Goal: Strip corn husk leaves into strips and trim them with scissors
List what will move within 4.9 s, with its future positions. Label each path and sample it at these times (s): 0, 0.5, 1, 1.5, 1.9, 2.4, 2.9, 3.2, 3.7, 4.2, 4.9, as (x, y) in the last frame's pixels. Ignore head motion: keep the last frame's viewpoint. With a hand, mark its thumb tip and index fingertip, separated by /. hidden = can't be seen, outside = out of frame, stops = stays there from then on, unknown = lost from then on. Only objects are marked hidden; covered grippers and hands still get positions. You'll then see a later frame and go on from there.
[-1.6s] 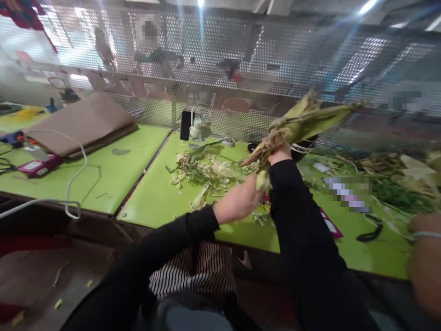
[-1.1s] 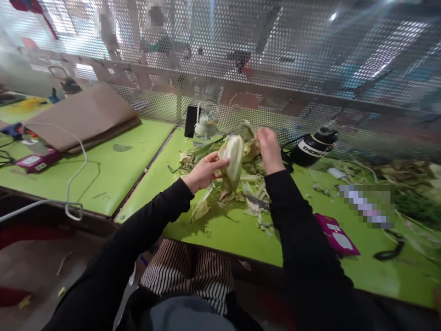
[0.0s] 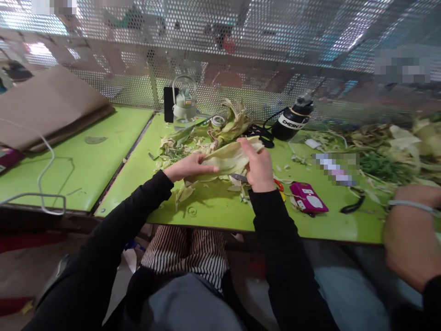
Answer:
pale green corn husk leaf: (229, 157) (217, 134) (213, 122) (226, 148) (221, 153) (221, 154) (221, 155) (220, 154) (224, 152) (267, 139) (218, 144)
left hand: (222, 170)/(213, 172) (167, 117)/(167, 116) (211, 140)/(215, 140) (213, 152)/(219, 149) (218, 154)/(218, 155) (217, 161)/(215, 163) (213, 162)/(212, 161) (213, 162)/(210, 163) (215, 155)/(215, 158) (152, 96)/(170, 91) (214, 148)/(214, 154)
right hand: (241, 139)/(240, 142) (250, 145)/(250, 151) (225, 155)/(234, 147) (228, 144)/(232, 146) (221, 153)/(223, 154) (219, 159)/(221, 160) (218, 161)/(223, 165) (217, 161)/(224, 166) (219, 155)/(222, 160) (253, 140)/(257, 147) (219, 144)/(224, 152)

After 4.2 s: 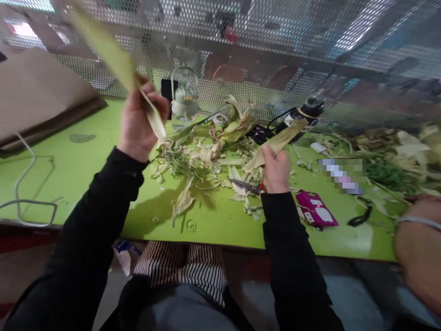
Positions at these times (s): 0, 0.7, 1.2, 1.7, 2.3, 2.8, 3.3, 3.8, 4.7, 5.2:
pale green corn husk leaf: (276, 144) (222, 149) (212, 149) (204, 149) (199, 142) (202, 177) (219, 191) (226, 195) (217, 187) (210, 175)
red and yellow scissors: (256, 189) (256, 189) (256, 189) (256, 189) (256, 189) (256, 189) (256, 189) (256, 189) (263, 194) (285, 195)
left hand: (143, 90)/(166, 84) (217, 153)/(216, 161) (210, 147)/(212, 154) (199, 138)/(212, 137) (195, 130)/(201, 131) (216, 154)/(218, 140) (235, 181)/(239, 191) (238, 188)/(244, 197) (225, 182)/(229, 189) (218, 170)/(222, 176)
right hand: (259, 144)/(263, 151) (222, 149)/(227, 158) (213, 160)/(220, 157) (206, 165)/(210, 168) (218, 156)/(218, 156) (229, 167)/(227, 170) (239, 171)/(242, 168) (248, 173)/(249, 159) (276, 205)/(267, 195) (271, 203)/(273, 194)

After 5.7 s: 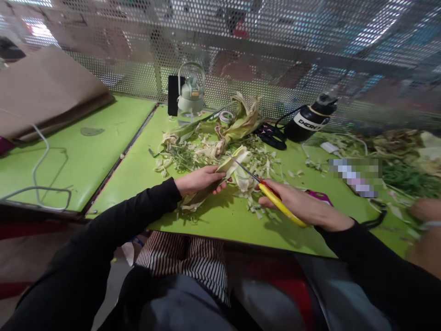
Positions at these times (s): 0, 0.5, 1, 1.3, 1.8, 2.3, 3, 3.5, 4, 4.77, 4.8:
pale green corn husk leaf: (217, 176) (218, 180) (209, 184) (220, 181) (241, 135) (223, 133) (224, 147) (222, 148) (224, 148) (221, 154) (221, 154)
red and yellow scissors: (279, 194) (268, 195) (269, 187) (272, 188) (276, 189) stops
left hand: (227, 174)/(227, 181) (228, 178)/(227, 185) (226, 174)/(227, 182) (236, 178)/(235, 186) (187, 122)/(191, 123) (223, 137)/(223, 138) (217, 154)/(213, 156) (217, 155)/(213, 157) (217, 154)/(214, 154) (219, 160)/(217, 161) (219, 160)/(217, 160)

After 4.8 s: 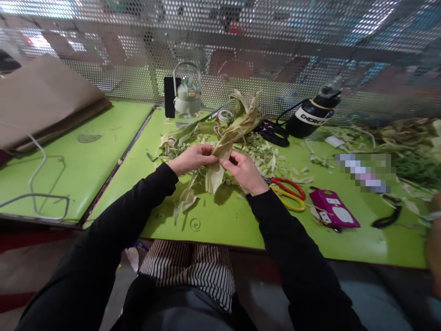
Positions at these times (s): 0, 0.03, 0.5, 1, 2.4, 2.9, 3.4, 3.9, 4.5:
pale green corn husk leaf: (220, 154) (220, 155) (219, 157) (204, 141) (220, 153) stops
left hand: (218, 161)/(217, 162) (219, 161)/(217, 161) (219, 158)/(214, 159) (207, 141)/(204, 142) (220, 155)/(216, 156) (221, 154)/(213, 161) (219, 150)/(217, 157) (216, 155)/(214, 162) (218, 153)/(216, 158)
right hand: (220, 160)/(218, 161) (220, 160)/(217, 160) (219, 158)/(220, 160) (279, 160)/(275, 169) (216, 159)/(224, 152) (217, 162)/(227, 153) (221, 158)/(230, 148) (215, 162)/(225, 154) (221, 161)/(226, 152)

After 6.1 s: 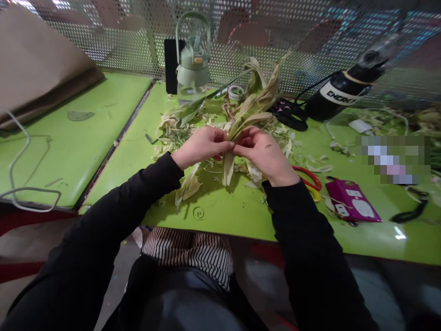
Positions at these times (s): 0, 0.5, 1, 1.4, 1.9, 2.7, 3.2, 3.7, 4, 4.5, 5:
pale green corn husk leaf: (234, 136) (223, 121) (227, 113) (222, 156) (232, 152) (236, 146) (244, 149) (239, 160) (243, 162) (241, 150) (230, 134)
red and yellow scissors: (307, 182) (307, 182) (307, 182) hidden hidden (289, 170) (313, 136) (306, 134) (304, 130) (298, 133) (281, 166)
left hand: (232, 144)/(228, 151) (219, 111)/(219, 119) (219, 123)/(223, 114) (240, 166)/(241, 170) (242, 146)/(238, 161) (246, 138)/(245, 152) (253, 144)/(256, 155) (250, 145)/(258, 156) (254, 150)/(260, 159) (252, 145)/(242, 161) (231, 138)/(227, 148)
right hand: (224, 145)/(236, 140) (227, 133)/(228, 138) (255, 119)/(261, 119) (242, 148)/(241, 149) (264, 137)/(257, 135) (306, 179)/(302, 174) (273, 139)/(282, 141) (271, 137)/(282, 136) (269, 137)/(281, 134) (265, 140)/(276, 140) (257, 176)/(273, 171)

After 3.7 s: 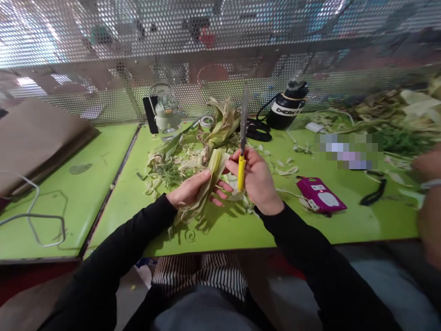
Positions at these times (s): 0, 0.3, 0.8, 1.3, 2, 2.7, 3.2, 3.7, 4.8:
pale green corn husk leaf: (209, 182) (212, 183) (210, 173) (202, 161) (211, 172) (211, 175) (211, 176) (196, 171) (185, 166)
red and yellow scissors: (242, 158) (240, 156) (238, 158) (240, 180) (250, 185) (251, 190) (253, 191) (255, 184) (255, 184)
left hand: (213, 170)/(225, 175) (215, 173)/(227, 177) (216, 168)/(214, 181) (203, 164)/(202, 172) (216, 169)/(213, 183) (215, 173)/(214, 186) (216, 173)/(213, 185) (194, 154)/(204, 159) (175, 149)/(184, 149)
right hand: (225, 161)/(235, 158) (224, 161)/(233, 157) (223, 164)/(234, 161) (229, 191)/(243, 184) (239, 195)/(251, 194) (238, 196)/(254, 198) (241, 193)/(263, 203) (221, 178)/(221, 174) (192, 184)/(195, 192)

